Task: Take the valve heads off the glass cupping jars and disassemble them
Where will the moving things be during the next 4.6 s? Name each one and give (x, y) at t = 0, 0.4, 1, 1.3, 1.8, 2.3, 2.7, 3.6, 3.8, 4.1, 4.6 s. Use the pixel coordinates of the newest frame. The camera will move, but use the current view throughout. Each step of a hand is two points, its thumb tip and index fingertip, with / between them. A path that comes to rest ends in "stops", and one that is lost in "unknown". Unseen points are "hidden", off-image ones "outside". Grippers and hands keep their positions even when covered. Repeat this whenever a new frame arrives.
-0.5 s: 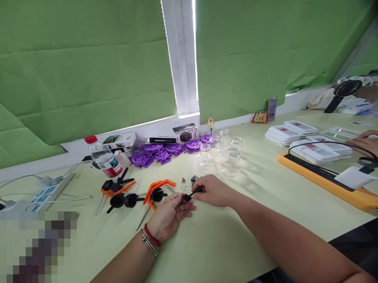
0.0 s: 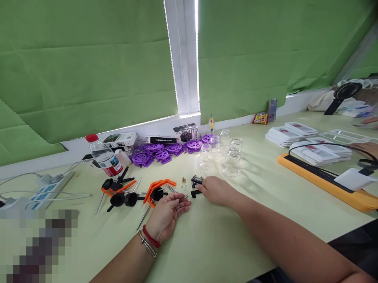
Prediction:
black valve head with metal rod: (158, 194) (158, 194) (158, 194) (158, 194) (158, 194) (158, 194) (158, 195) (159, 197) (165, 196) (166, 195) (172, 203)
bent orange lever: (148, 197) (148, 197) (148, 197) (148, 197) (148, 197) (148, 197) (152, 202) (159, 213) (163, 214) (164, 212) (162, 204)
small metal spring: (182, 200) (182, 200) (185, 199) (188, 196) (195, 172) (196, 172) hidden hidden hidden hidden hidden
left hand: (182, 202)/(183, 196) (182, 204)/(182, 196) (184, 202)/(184, 194) (186, 200)/(185, 194) (187, 202)/(186, 196) (187, 203)/(185, 196) (170, 195)/(171, 190) (158, 202)/(157, 200) (166, 203)/(167, 196) (169, 201)/(171, 190) (170, 207)/(172, 203)
right hand: (197, 186)/(206, 195) (198, 191)/(207, 196) (189, 200)/(186, 200) (190, 198)/(184, 198) (194, 172)/(193, 170) (195, 174)/(194, 171) (191, 173)/(192, 169) (199, 174)/(199, 179) (174, 189)/(175, 196) (168, 201)/(171, 194) (171, 191)/(179, 197)

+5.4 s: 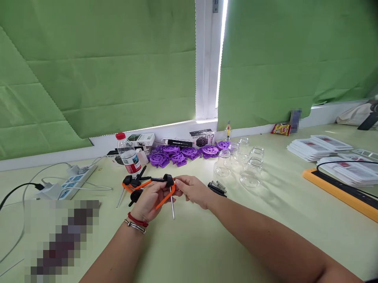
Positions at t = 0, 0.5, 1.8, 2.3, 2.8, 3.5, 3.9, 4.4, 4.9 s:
black valve head with metal rod: (168, 181) (132, 171) (146, 202) stops
black valve head with metal rod: (136, 182) hidden (137, 181) (138, 183) (132, 174) (184, 193) (185, 192) (189, 196) (191, 197)
bent orange lever: (167, 197) (181, 173) (177, 173) stops
bent orange lever: (144, 184) hidden (146, 184) (145, 186) (143, 171) (189, 214) (181, 202) hidden hidden
small black plastic tube: hidden hidden hidden hidden (129, 159) (199, 192) (195, 196) (196, 202) (196, 203)
left hand: (169, 183)/(173, 184) (139, 170)/(138, 169) (139, 187)/(131, 179) (139, 190)/(140, 184) (138, 179)/(135, 175) (188, 202)/(189, 185) (193, 206)/(189, 188) (206, 222)/(190, 189) (204, 217)/(190, 189)

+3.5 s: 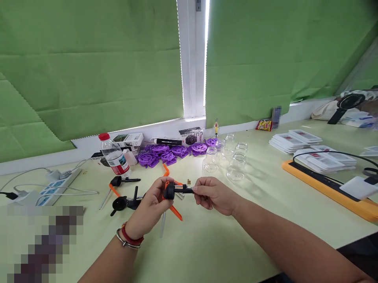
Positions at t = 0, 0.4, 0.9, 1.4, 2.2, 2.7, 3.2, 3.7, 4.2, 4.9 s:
black valve head with metal rod: (169, 190) (172, 190) (177, 193) (179, 195) (182, 195) (182, 195) (181, 194) (182, 195) (171, 189) (171, 196)
bent orange lever: (174, 211) (169, 200) hidden hidden hidden hidden hidden hidden hidden hidden
small black plastic tube: (185, 189) (182, 193) (184, 199) (184, 200) (188, 203) (188, 203) (187, 202) (203, 192) (203, 196) (203, 202)
left hand: (174, 199)/(175, 182) (180, 203)/(177, 186) (194, 217)/(178, 187) (192, 213)/(178, 186) (191, 209)/(181, 188) (192, 209)/(181, 188) (193, 210)/(182, 189) (198, 211)/(181, 188) (191, 209)/(178, 181) (185, 203)/(179, 189)
right hand: (191, 189)/(198, 194) (187, 200)/(192, 204) (185, 206)/(190, 209) (183, 208)/(191, 211) (192, 210)/(187, 207) (193, 209)/(188, 208) (194, 209)/(189, 209) (205, 190)/(199, 187) (207, 214)/(196, 207) (206, 208)/(205, 206)

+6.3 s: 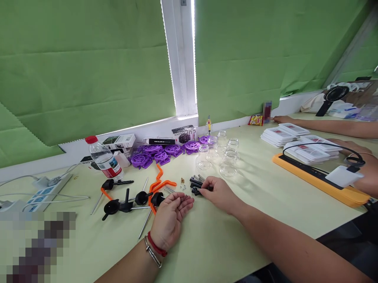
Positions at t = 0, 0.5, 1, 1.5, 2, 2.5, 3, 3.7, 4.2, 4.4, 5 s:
black valve head with metal rod: (157, 200) (157, 200) (157, 200) (157, 200) (157, 200) (157, 200) (158, 199) (167, 197) (174, 221) (175, 226) (166, 215)
bent orange lever: (152, 205) (152, 205) (152, 205) (152, 205) (152, 205) (152, 205) (157, 220) (160, 205) (173, 215) (179, 219) (147, 235)
small metal spring: (183, 202) (182, 202) (182, 198) (193, 173) (195, 173) (202, 177) hidden hidden hidden hidden hidden
left hand: (181, 198)/(183, 195) (178, 194)/(182, 194) (179, 190)/(189, 192) (184, 194)/(190, 197) (184, 195)/(189, 199) (193, 203)/(193, 205) (162, 202)/(155, 202) (164, 201)/(170, 189) (167, 230)/(174, 226) (167, 235)/(171, 233) (167, 222)/(172, 221)
right hand: (201, 190)/(202, 191) (196, 193)/(192, 194) (188, 197)/(182, 202) (192, 173)/(190, 172) (192, 173)/(191, 172) (205, 175)/(205, 176) (194, 179)/(192, 183) (170, 201)/(177, 211) (173, 210)/(176, 210) (173, 209)/(181, 211) (174, 204)/(178, 214)

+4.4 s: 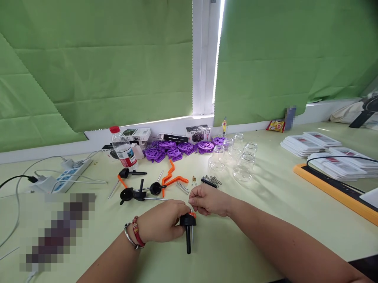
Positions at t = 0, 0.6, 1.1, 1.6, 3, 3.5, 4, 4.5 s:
black valve head with metal rod: (188, 220) (182, 208) (164, 183) (168, 176) (136, 180) stops
black valve head with orange lever: (124, 173) (124, 173) (124, 173) (124, 173) (123, 176) (130, 160) (174, 180) (176, 189)
bent orange lever: (192, 215) (163, 223) (151, 199) (165, 203) (161, 170) stops
small black plastic tube: (139, 173) (139, 173) (139, 173) (139, 173) (139, 173) (159, 179) (184, 186) (185, 195)
thin metal pin: (191, 206) (190, 200) (185, 192) hidden hidden hidden hidden hidden
left hand: (180, 227)/(184, 226) (183, 214)/(187, 215) (162, 183)/(170, 190) (168, 177)/(168, 183) (126, 183)/(122, 183) (128, 169)/(127, 168) (183, 195)/(177, 173) (192, 210)/(178, 181)
right hand: (186, 203)/(193, 207) (189, 199)/(192, 209) (187, 196)/(188, 201) (169, 187)/(169, 194) (183, 209)/(180, 206) (191, 189)/(186, 183) (188, 195)/(189, 203) (185, 204)/(189, 213)

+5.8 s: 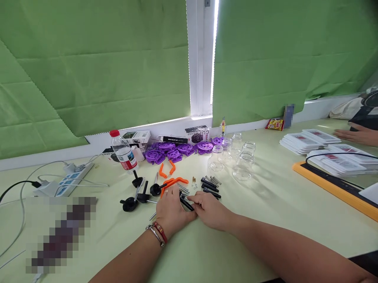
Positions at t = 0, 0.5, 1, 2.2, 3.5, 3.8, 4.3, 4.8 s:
black valve head with orange lever: (178, 193) (178, 193) (172, 188) (173, 189) (170, 186) stops
small black plastic tube: (187, 201) (188, 201) hidden (196, 193) (201, 191) (205, 203) (207, 203) (209, 203)
small metal spring: hidden hidden hidden hidden (182, 199) (182, 199) (187, 198) (203, 175)
left hand: (194, 209)/(183, 191) (196, 208)/(183, 189) (191, 213)/(180, 187) (185, 203)/(181, 194) (183, 190)/(186, 189) (182, 189)/(185, 188) (188, 189)/(195, 193) (187, 189)/(193, 193)
right hand: (194, 205)/(190, 212) (197, 203)/(190, 207) (198, 205)/(195, 207) (199, 198)/(208, 200) (203, 186)/(203, 190) (209, 207)/(212, 208) (193, 206)/(187, 204) (204, 179)/(200, 175)

